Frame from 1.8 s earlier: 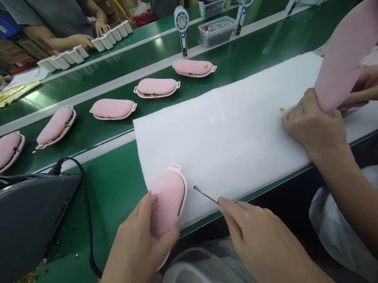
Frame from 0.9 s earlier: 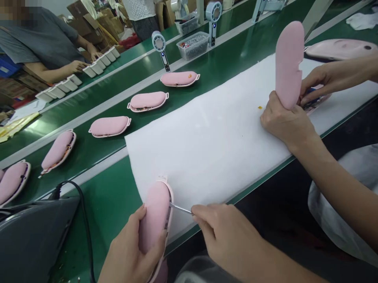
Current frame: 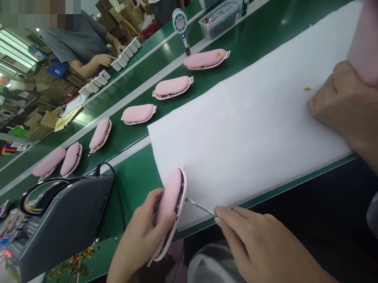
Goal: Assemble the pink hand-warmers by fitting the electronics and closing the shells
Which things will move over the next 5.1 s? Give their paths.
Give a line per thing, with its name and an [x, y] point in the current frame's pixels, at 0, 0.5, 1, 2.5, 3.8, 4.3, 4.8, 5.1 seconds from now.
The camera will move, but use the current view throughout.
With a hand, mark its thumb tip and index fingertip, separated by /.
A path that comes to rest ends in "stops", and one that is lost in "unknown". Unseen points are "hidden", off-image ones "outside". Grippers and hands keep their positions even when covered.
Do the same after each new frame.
pink oval hand-warmer: [171, 206] [166, 209] [171, 205] [180, 208] [181, 208] [175, 212] [170, 211] [175, 212]
black and yellow screwdriver: [212, 213] [209, 224] [206, 240] [207, 255] [210, 242] [200, 227] [202, 240] [199, 252]
left hand: [169, 205]/[169, 195] [161, 202]/[167, 190] [171, 201]/[171, 192] [178, 195]/[168, 186] [188, 201]/[172, 185] [181, 206]/[172, 188] [175, 210]/[173, 193] [173, 213]/[170, 191]
right hand: [225, 221]/[225, 236] [220, 232]/[216, 240] [220, 248]/[222, 264] [222, 262]/[216, 264] [232, 259]/[237, 277] [211, 234]/[216, 244] [213, 247]/[222, 258] [206, 266]/outside

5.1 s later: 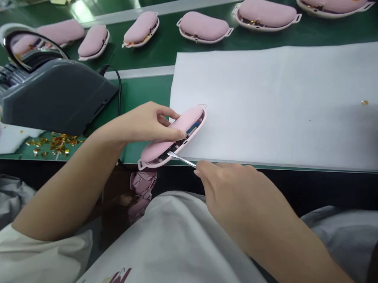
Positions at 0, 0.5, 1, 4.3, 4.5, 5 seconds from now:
black and yellow screwdriver: [194, 165] [179, 168] [178, 165] hidden hidden hidden
left hand: [177, 134]/[177, 121] [174, 133]/[177, 125] [175, 134]/[180, 122] [195, 133]/[183, 131] [194, 130]/[178, 132] [189, 129]/[185, 129]
right hand: [203, 169]/[205, 195] [206, 158]/[223, 211] [181, 164]/[196, 195] unknown

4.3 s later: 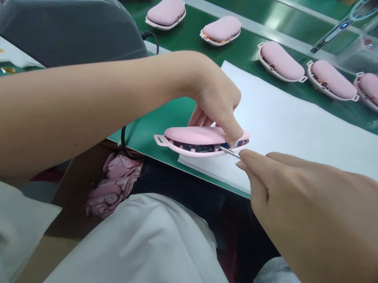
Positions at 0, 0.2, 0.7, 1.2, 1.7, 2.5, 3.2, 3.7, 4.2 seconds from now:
pink oval hand-warmer: [204, 139] [205, 140] [205, 142] [203, 143] [202, 139] [207, 142] [212, 134] [218, 136] [218, 132]
black and yellow screwdriver: hidden hidden hidden hidden outside outside [262, 154] [240, 152] [245, 150]
left hand: [235, 146]/[212, 137] [236, 143]/[208, 136] [226, 138]/[212, 136] [228, 141]/[210, 139] [223, 135]/[208, 138] [234, 136]/[210, 135] [220, 136]/[226, 137] [209, 149]/[210, 133] [204, 132]/[206, 132]

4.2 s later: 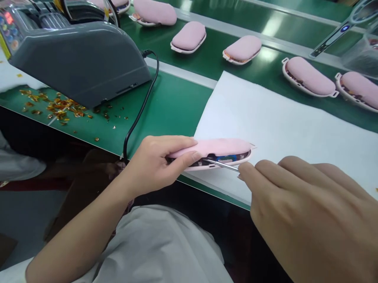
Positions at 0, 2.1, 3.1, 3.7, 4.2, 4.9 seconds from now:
pink oval hand-warmer: [210, 153] [211, 164] [207, 136] [215, 136] [206, 146] [225, 155]
black and yellow screwdriver: [236, 169] [331, 166] [287, 142] stops
left hand: [196, 154]/[200, 151] [207, 192]/[200, 163] [181, 106]/[187, 133] [189, 123]/[193, 139] [190, 151]/[190, 151] [213, 160]/[217, 143]
right hand: [275, 191]/[260, 205] [309, 153]/[299, 159] [244, 113]/[225, 138] [266, 124]/[235, 139] [265, 141]/[239, 141] [261, 169]/[275, 159]

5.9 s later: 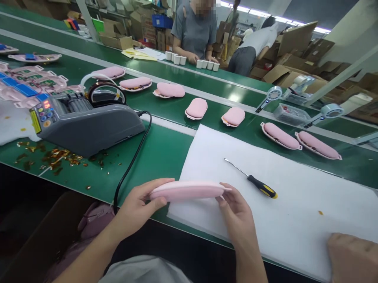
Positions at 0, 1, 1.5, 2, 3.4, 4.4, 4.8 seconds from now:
pink oval hand-warmer: [189, 190] [172, 195] [201, 180] stops
left hand: [168, 199]/[174, 185] [167, 199]/[166, 185] [173, 174]/[168, 162] [199, 178]/[188, 170] [192, 186]/[195, 176] [190, 182]/[192, 172] [190, 181]/[192, 171]
right hand: [221, 198]/[220, 186] [189, 200]/[181, 181] [222, 188]/[219, 178] [223, 184]/[219, 177] [208, 189]/[209, 176] stops

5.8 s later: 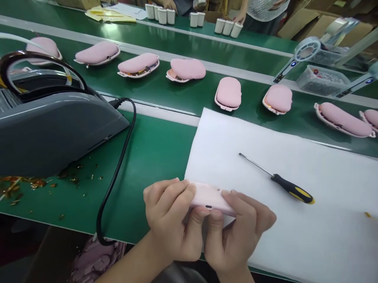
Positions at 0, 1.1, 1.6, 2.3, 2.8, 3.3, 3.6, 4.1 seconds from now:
left hand: [197, 204]/[198, 192] [198, 206]/[200, 194] [201, 203]/[200, 194] [204, 196]/[200, 192] [200, 202]/[200, 198] [195, 223]/[203, 205] [198, 218]/[203, 200] [195, 211]/[199, 196]
right hand: [220, 210]/[222, 196] [215, 208]/[221, 197] [216, 207]/[223, 196] [217, 201]/[222, 192] [217, 214]/[217, 196] [215, 217]/[210, 199] [222, 210]/[209, 190] [217, 209]/[214, 189]

